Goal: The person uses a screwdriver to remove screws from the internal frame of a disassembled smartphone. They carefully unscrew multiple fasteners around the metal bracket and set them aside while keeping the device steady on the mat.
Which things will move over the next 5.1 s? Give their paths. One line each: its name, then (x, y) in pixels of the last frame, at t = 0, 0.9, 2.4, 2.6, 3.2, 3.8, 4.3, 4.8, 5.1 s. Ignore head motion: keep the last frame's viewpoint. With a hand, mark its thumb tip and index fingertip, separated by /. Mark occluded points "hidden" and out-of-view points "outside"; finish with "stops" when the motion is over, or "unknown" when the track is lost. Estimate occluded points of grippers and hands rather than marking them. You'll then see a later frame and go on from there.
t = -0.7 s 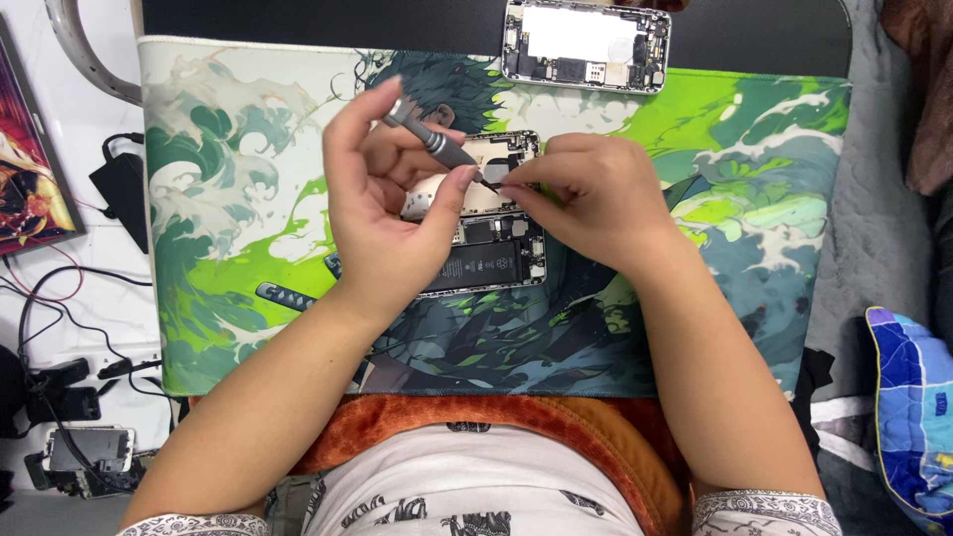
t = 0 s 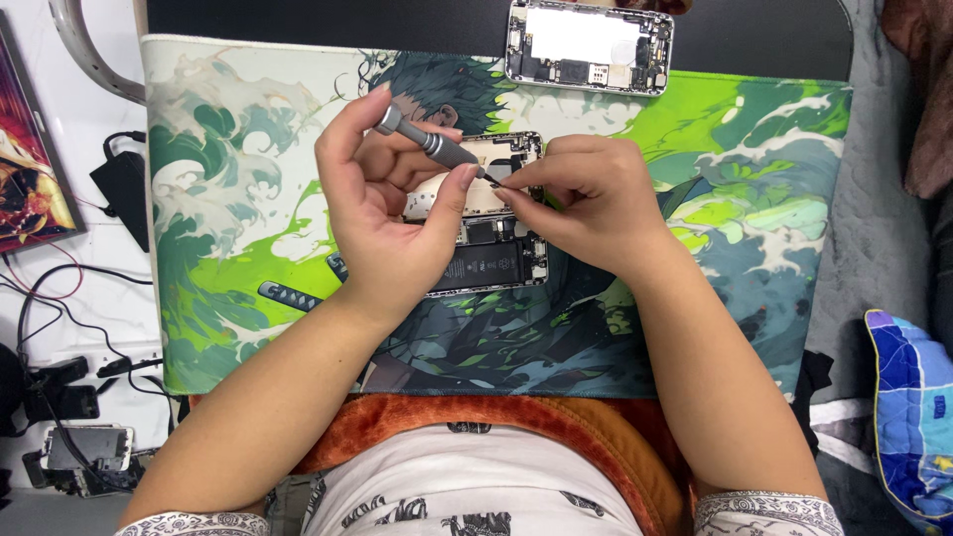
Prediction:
gray precision screwdriver: (438, 146) (498, 199) hidden hidden (454, 143) (464, 150) (451, 142) (454, 148) (451, 151)
left hand: (466, 174)/(385, 110) (517, 228)/(495, 163) (576, 316)/(560, 306) (553, 283)/(566, 292) (471, 168)/(442, 111) (484, 170)/(450, 119) (475, 167)/(420, 109) (480, 171)/(424, 117) (478, 173)/(421, 123)
right hand: (508, 194)/(511, 185) (546, 219)/(572, 191) (553, 211)/(572, 193) (556, 213)/(571, 192) (540, 212)/(571, 196) (525, 183)/(527, 171) (519, 194)/(516, 183) (517, 194)/(512, 176) (521, 194)/(517, 183)

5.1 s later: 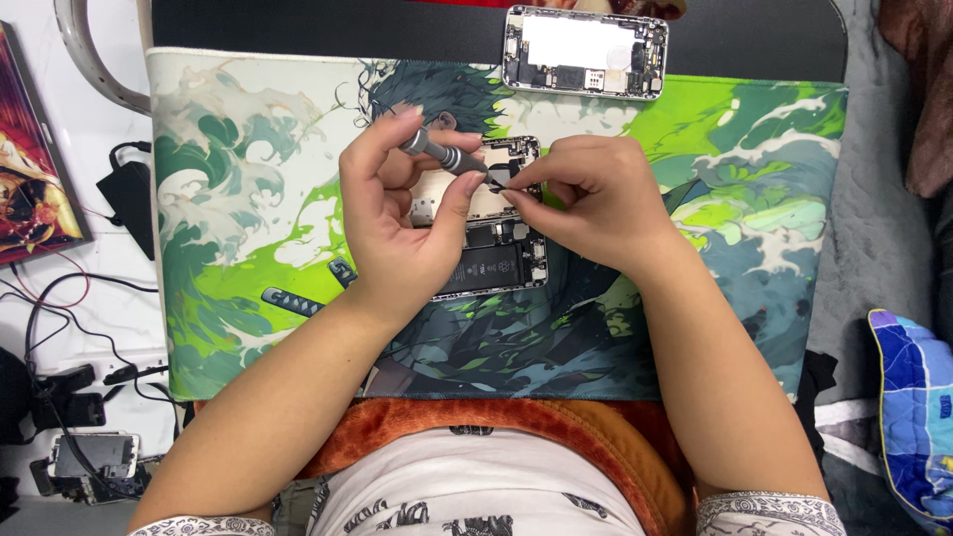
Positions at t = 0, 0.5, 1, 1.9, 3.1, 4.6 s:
left hand: (475, 178)/(418, 129) (481, 184)/(427, 136) (483, 188)/(430, 140) (480, 192)/(426, 144) (494, 257)/(474, 245) unknown
right hand: (518, 198)/(514, 187) (517, 202)/(515, 191) (515, 202)/(514, 191) (520, 204)/(520, 178) (540, 223)/(574, 201) (550, 136)/(585, 165)

